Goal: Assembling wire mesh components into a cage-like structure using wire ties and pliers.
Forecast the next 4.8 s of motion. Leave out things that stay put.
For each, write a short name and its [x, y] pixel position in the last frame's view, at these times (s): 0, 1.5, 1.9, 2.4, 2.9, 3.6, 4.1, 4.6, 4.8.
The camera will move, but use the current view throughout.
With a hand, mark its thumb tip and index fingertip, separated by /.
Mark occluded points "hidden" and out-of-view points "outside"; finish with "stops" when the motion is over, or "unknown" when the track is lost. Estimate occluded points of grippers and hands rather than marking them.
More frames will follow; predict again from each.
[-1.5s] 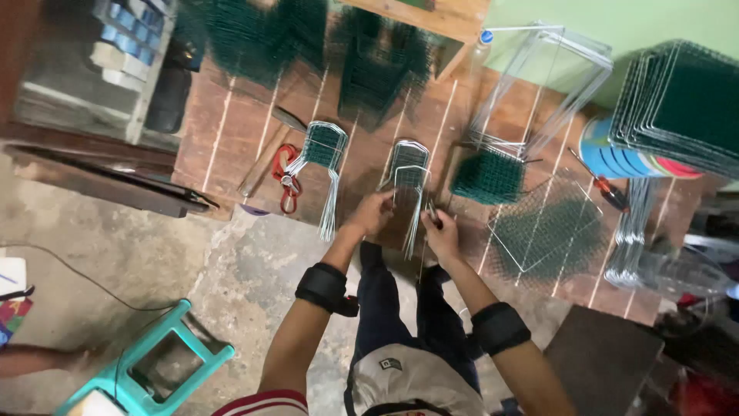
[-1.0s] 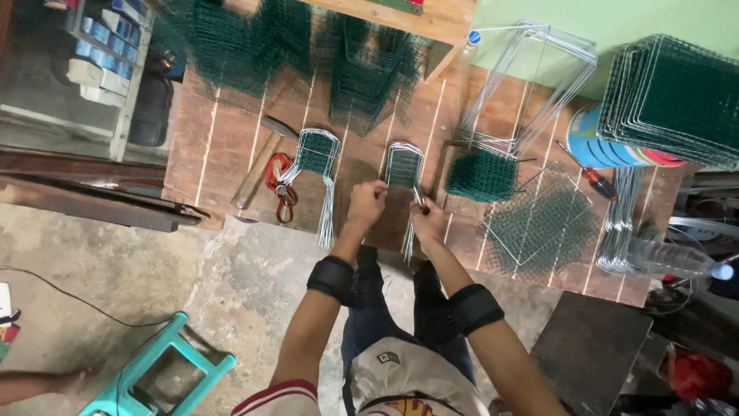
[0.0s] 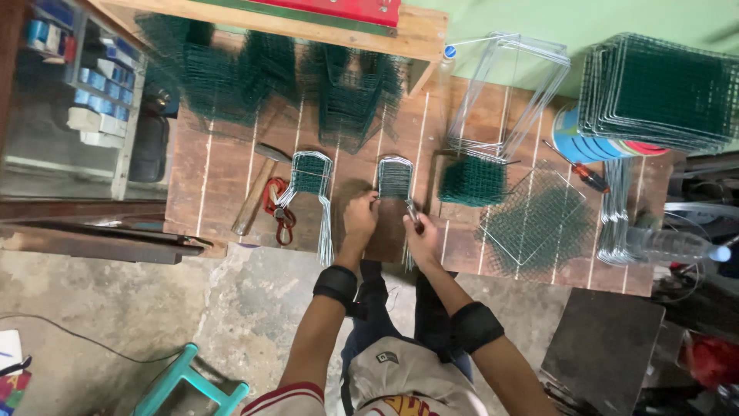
red-handled pliers: [415, 220] [462, 267] [446, 208] [413, 206] [422, 243] [426, 294] [418, 252] stops
bent silver wire frame: hidden hidden hidden hidden [401, 232] [341, 209] [310, 206] [301, 206] [301, 204]
left hand: [377, 201]/[376, 194] [320, 243]/[318, 225] [363, 221]/[369, 207] [386, 208]/[394, 200] [402, 228]/[400, 224] [320, 232]/[328, 226] [290, 226]/[296, 213] [288, 231]/[288, 218] [289, 230]/[289, 217]
right hand: [405, 217]/[406, 217] [450, 256]/[446, 257] [440, 208]/[441, 198] [412, 206]/[407, 197] [414, 239]/[414, 233] [419, 286]/[408, 280] [397, 268]/[409, 228] [405, 271]/[412, 236] [400, 278]/[408, 240]

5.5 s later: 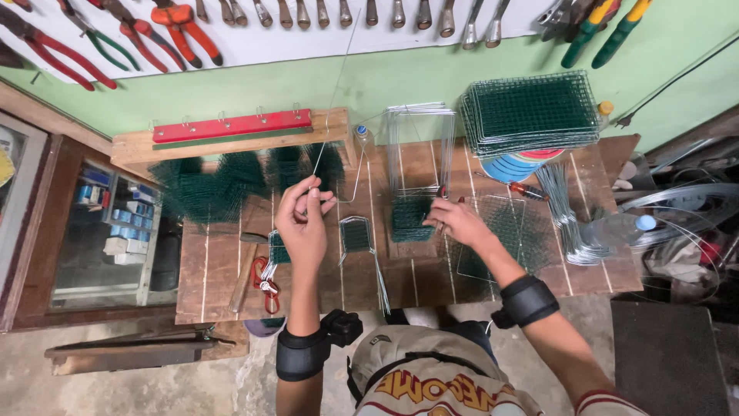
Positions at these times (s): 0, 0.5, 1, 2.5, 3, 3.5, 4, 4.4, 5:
red-handled pliers: [442, 196] [447, 196] hidden [524, 183] [646, 211] [648, 200] [645, 191] [631, 188] [642, 189]
bent silver wire frame: [323, 165] [329, 162] [323, 167] [445, 139] [553, 153] [586, 160] [597, 153] [586, 150] [582, 147]
small green mesh square: hidden [414, 212] [416, 211] [447, 146] [513, 174] [554, 183] [568, 177] stops
left hand: [315, 191]/[316, 177] [320, 191]/[320, 178] [314, 196]/[313, 182] [398, 162]/[407, 138] [501, 170]/[498, 144] [544, 177]/[536, 150] [560, 182]/[560, 150] [589, 189]/[572, 151] [580, 198]/[572, 157]
right hand: [429, 224]/[430, 220] [430, 215]/[437, 210] [433, 224]/[436, 212] [507, 164]/[503, 168] [640, 179]/[631, 181] [627, 186]/[620, 187] [611, 183]/[606, 184] [601, 184]/[598, 185] [613, 182]/[596, 169]

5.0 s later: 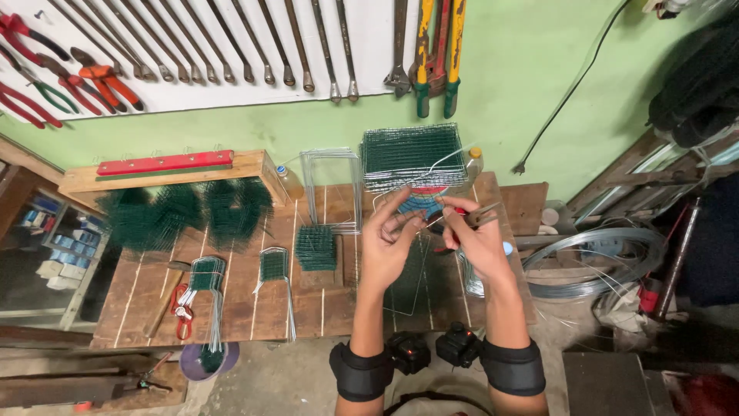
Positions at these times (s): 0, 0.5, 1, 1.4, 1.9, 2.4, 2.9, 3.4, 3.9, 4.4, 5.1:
red-handled pliers: [471, 217] [477, 224] [465, 234] [461, 234] [467, 233] [464, 233] [471, 233] [472, 232] [477, 236] [482, 241] [490, 244]
bent silver wire frame: [418, 183] [415, 182] [405, 187] [401, 189] [408, 189] [408, 185] [418, 182] [421, 182] [431, 187] stops
small green mesh square: [402, 206] [400, 208] [394, 213] [391, 216] [397, 214] [399, 210] [408, 210] [409, 210] [408, 215] stops
left hand: [416, 222]/[408, 190] [412, 229]/[393, 186] [405, 229]/[382, 188] [405, 235]/[378, 191] [410, 232]/[384, 188] [410, 229]/[381, 186] [418, 228]/[391, 185] [422, 229]/[391, 184] [422, 238]/[400, 189] [427, 243]/[410, 190] [424, 242]/[407, 193]
right hand: [447, 211]/[438, 202] [453, 211]/[455, 192] [449, 212]/[439, 213] [438, 221]/[433, 212] [445, 219]/[442, 208] [446, 216]/[438, 210] [454, 217]/[447, 222] [454, 219]/[449, 221] [455, 235]/[454, 224] [460, 226]/[457, 225] [460, 229]/[457, 229]

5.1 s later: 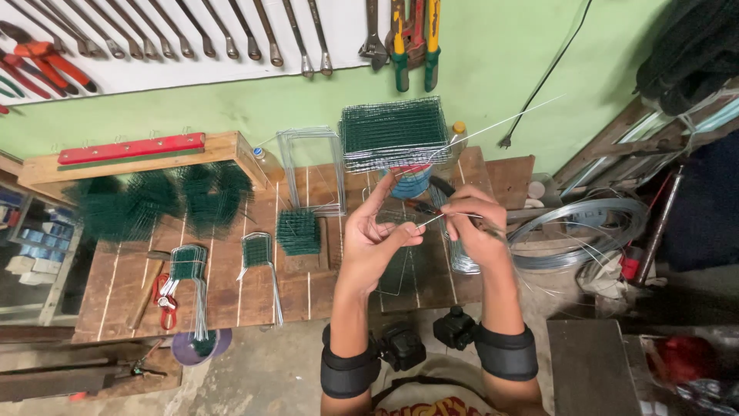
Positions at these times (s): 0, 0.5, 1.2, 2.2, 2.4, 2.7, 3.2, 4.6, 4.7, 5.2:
red-handled pliers: [479, 224] [459, 212] [440, 211] [374, 217] hidden hidden hidden [374, 183] [377, 184] [372, 192]
bent silver wire frame: [418, 173] [408, 165] [388, 165] [340, 158] [333, 154] [327, 156] [332, 161] [344, 167] stops
small green mesh square: [396, 201] [390, 196] [370, 198] [321, 182] [314, 179] [305, 182] [313, 189] [326, 196] [328, 199] [322, 197]
left hand: [411, 225]/[392, 174] [404, 215]/[376, 170] [385, 216]/[356, 172] [332, 204]/[300, 162] [325, 205]/[294, 163] [320, 206]/[286, 163] [327, 212]/[298, 171] [319, 219]/[318, 176] [320, 221]/[326, 179] [317, 225]/[312, 176]
right hand: [449, 210]/[445, 209] [438, 200]/[437, 197] [418, 200]/[417, 196] [377, 216]/[368, 215] [375, 203]/[371, 206] [368, 204]/[370, 199] [362, 199]/[363, 190] [354, 217]/[363, 190] [358, 221]/[367, 192] [356, 225]/[363, 199]

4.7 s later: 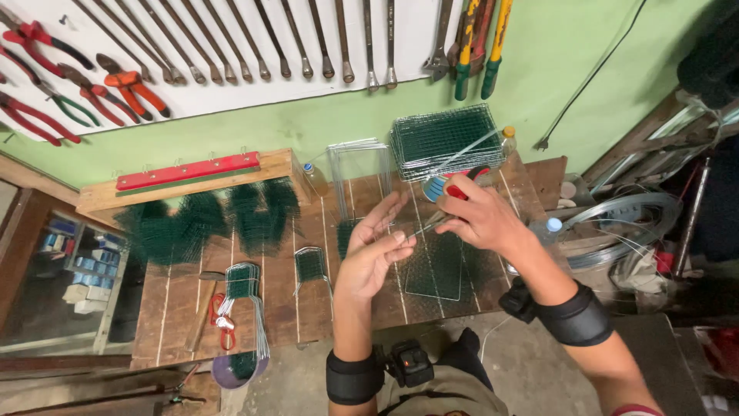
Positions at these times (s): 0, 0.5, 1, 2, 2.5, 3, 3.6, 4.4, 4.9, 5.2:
red-handled pliers: [453, 196] [450, 204] [461, 229] [458, 226] [449, 220] [439, 219] [435, 217] [414, 217] [420, 210] [423, 206]
bent silver wire frame: [418, 185] [416, 184] [407, 180] [407, 182] [398, 180] [398, 181] [392, 182] [384, 182] [379, 179] [387, 178]
small green mesh square: [402, 214] [399, 212] [390, 212] [389, 213] [379, 212] [374, 216] [373, 215] [370, 213] [368, 214] [373, 208]
left hand: [398, 235]/[395, 195] [400, 240]/[385, 192] [399, 238]/[372, 187] [397, 241]/[378, 190] [387, 239]/[361, 193] [375, 229]/[363, 225] [383, 232]/[361, 219] [383, 231]/[353, 208] [382, 233]/[347, 202] [383, 237]/[353, 191]
right hand: [435, 233]/[441, 205] [437, 237]/[440, 211] [440, 237]/[439, 230] [434, 232]/[436, 225] [428, 225]/[429, 217] [418, 219]/[408, 214] [411, 211]/[413, 213] [415, 218]/[414, 207] [415, 217]/[418, 225] [422, 222]/[421, 218]

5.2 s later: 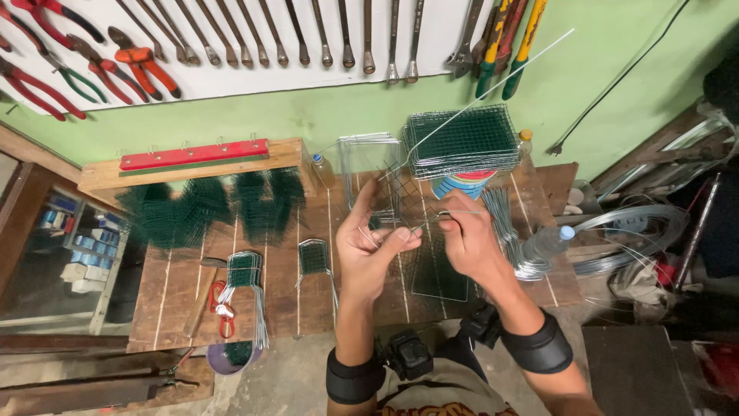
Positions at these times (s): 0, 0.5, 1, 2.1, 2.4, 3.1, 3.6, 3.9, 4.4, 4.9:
red-handled pliers: [445, 202] [452, 195] [464, 205] [453, 202] [458, 200] [471, 222] [480, 211] [489, 204] [486, 208] [482, 208]
bent silver wire frame: [410, 171] [414, 175] [429, 184] [436, 197] [437, 200] [409, 171] [434, 169] [444, 167] [443, 173] [440, 172]
small green mesh square: [394, 201] [399, 202] [414, 215] [419, 225] [422, 228] [394, 201] [414, 194] [419, 191] [418, 199] [417, 203]
left hand: [404, 231]/[374, 182] [408, 230]/[382, 179] [414, 242]/[398, 186] [415, 249]/[409, 195] [419, 252]/[416, 196] [409, 226]/[374, 182] [418, 210]/[398, 166] [423, 209]/[410, 163] [430, 218]/[417, 177] [434, 220]/[421, 184]
right hand: [442, 218]/[442, 215] [447, 218]/[447, 208] [446, 237]/[459, 212] [461, 246]/[454, 210] [464, 250]/[462, 209] [449, 212]/[440, 208] [468, 199]/[464, 207] [476, 192]/[471, 199] [469, 199]/[466, 203] [463, 202]/[462, 207]

